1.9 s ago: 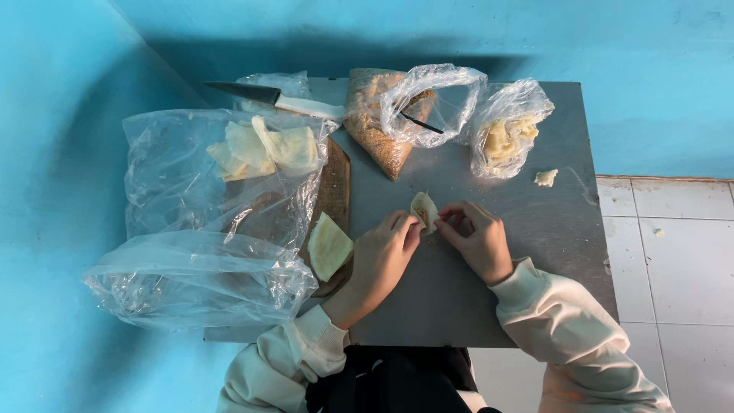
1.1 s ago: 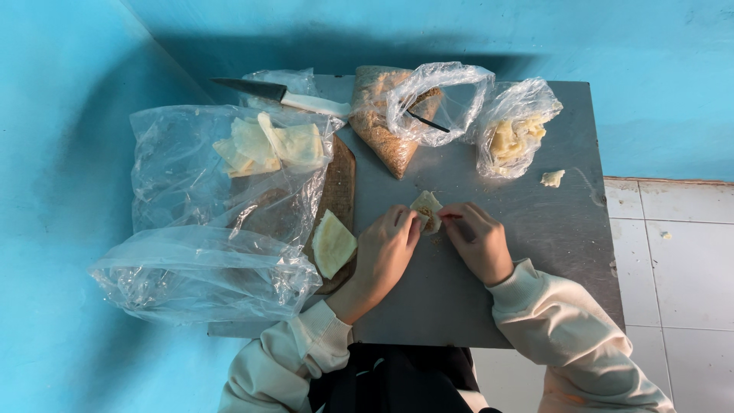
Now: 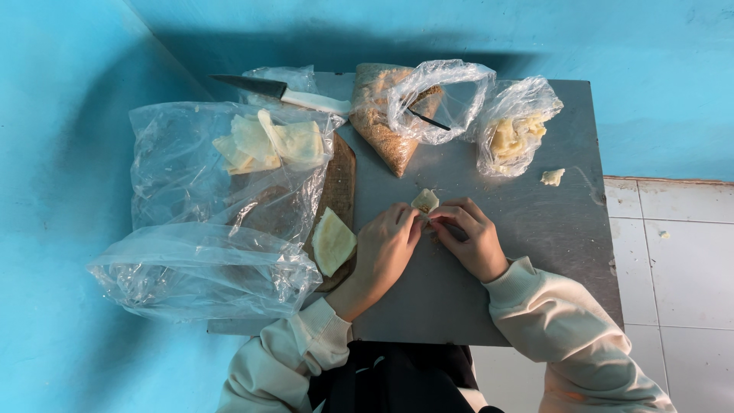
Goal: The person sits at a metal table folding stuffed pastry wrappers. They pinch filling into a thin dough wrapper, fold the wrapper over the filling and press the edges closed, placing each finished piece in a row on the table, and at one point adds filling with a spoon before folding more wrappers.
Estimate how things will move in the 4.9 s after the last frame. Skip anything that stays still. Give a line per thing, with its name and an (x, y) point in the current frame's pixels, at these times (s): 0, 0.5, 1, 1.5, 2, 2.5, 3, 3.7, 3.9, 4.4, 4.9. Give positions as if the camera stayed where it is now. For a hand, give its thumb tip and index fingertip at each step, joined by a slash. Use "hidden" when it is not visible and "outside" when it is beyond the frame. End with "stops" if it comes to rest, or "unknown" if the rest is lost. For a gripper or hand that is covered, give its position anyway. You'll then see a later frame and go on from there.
left hand: (421, 223)/(414, 216) (422, 222)/(417, 216) (420, 227)/(426, 210) (422, 224)/(423, 216) (420, 228)/(422, 220) (419, 232)/(420, 222) (414, 233)/(420, 221) (428, 247)/(418, 227) (426, 239)/(420, 225) (420, 221)/(418, 216) (421, 226)/(419, 216)
right hand: (437, 227)/(434, 212) (434, 231)/(433, 216) (434, 233)/(434, 217) (466, 212)/(472, 201) (449, 223)/(452, 215) (441, 226)/(437, 214) (444, 226)/(439, 216) (441, 227)/(439, 220) (441, 223)/(440, 217) (435, 222)/(432, 212) (434, 230)/(432, 216)

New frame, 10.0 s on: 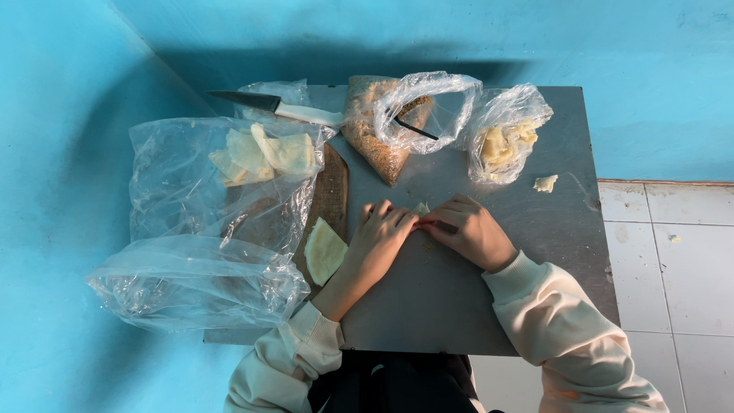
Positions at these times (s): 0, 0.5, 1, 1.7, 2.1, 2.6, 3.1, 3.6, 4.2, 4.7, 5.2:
right hand: (430, 230)/(427, 217) (428, 233)/(424, 219) (427, 231)/(426, 217) (443, 227)/(446, 218) (440, 225)/(440, 216) (439, 232)/(437, 218) (435, 229)/(434, 219) (434, 225)/(433, 215) (432, 230)/(432, 215) (436, 209)/(436, 198) (420, 122)/(418, 112)

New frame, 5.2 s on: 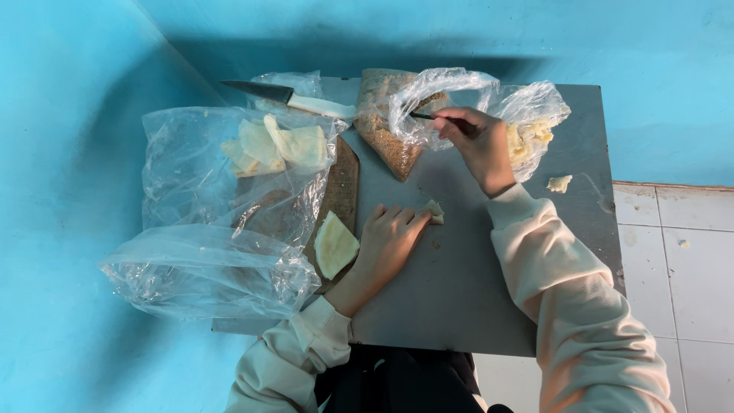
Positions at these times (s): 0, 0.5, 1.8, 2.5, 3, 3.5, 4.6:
small black spoon: (429, 117) (430, 130) (452, 198) (458, 189) (437, 116) (438, 122) (438, 122)
right hand: (431, 118)/(430, 108) (446, 158)/(437, 141) (480, 183)/(473, 184) (494, 176)/(484, 176) (446, 116)/(452, 93) (442, 227)/(443, 214) (447, 219)/(443, 207)

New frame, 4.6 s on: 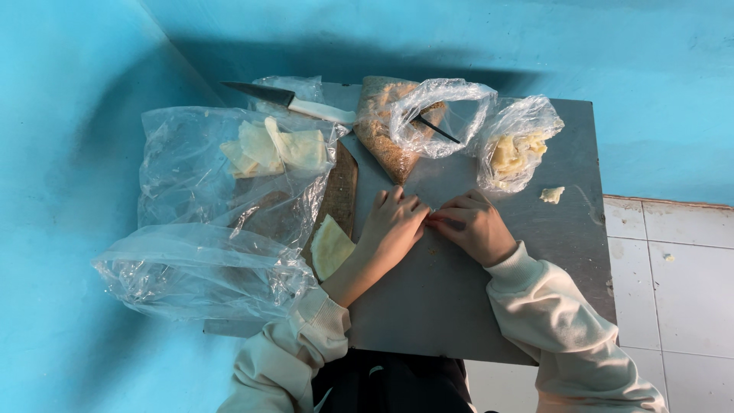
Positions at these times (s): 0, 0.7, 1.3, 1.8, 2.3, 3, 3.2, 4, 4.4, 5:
small filled pastry wrapper: (431, 215) (427, 216) (425, 213) (423, 212) (424, 210) (424, 207) (425, 205) (423, 193) (428, 193) (492, 404)
left hand: (420, 223)/(423, 212) (419, 222)/(422, 208) (419, 220)/(420, 208) (417, 219)/(419, 208) (419, 212)/(418, 208) (407, 214)/(415, 199) (408, 211)/(416, 202) (393, 209)/(405, 177) (394, 208)/(406, 178) (416, 207)/(414, 193)
right hand: (441, 226)/(437, 214) (437, 227)/(433, 213) (437, 226)/(433, 211) (436, 224)/(433, 211) (436, 221)/(433, 210) (438, 218)/(433, 206) (441, 219)/(432, 202) (436, 211)/(433, 186) (436, 199)/(442, 187) (491, 412)/(473, 394)

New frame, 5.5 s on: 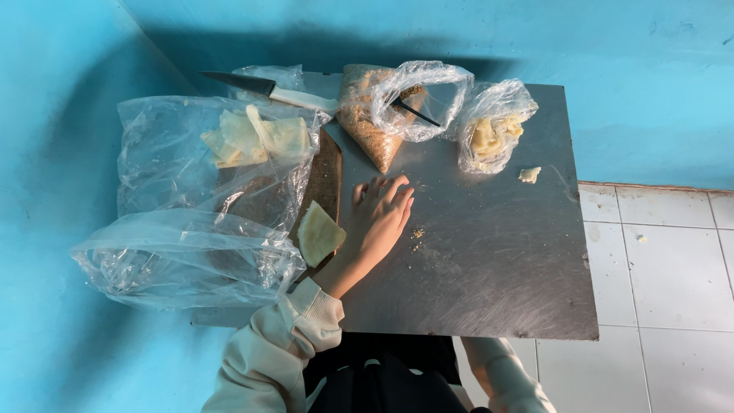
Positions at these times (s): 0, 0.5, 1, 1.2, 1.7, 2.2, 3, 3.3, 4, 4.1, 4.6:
stack of triangular pastry wrappers: (319, 234) (319, 234) (319, 234) (319, 234) (327, 229) (328, 227) (411, 198) (425, 233) (428, 210) stops
left hand: (411, 201)/(408, 191) (410, 204)/(408, 192) (413, 203)/(410, 193) (396, 217)/(395, 196) (336, 231)/(304, 188) (341, 223)/(316, 206) (410, 191)/(389, 169) (411, 229)/(410, 207) (417, 203)/(423, 192) (410, 205)/(421, 197) (401, 215)/(420, 217)
right hand: (455, 243)/(451, 231) (455, 231)/(448, 219) (441, 331)/(431, 321) (518, 394)/(506, 388) (510, 228)/(498, 223) (548, 84)/(553, 75) (419, 192)/(413, 180) (430, 223)/(424, 218) (434, 195)/(431, 194) (438, 201)/(435, 201) (435, 209)/(437, 193)

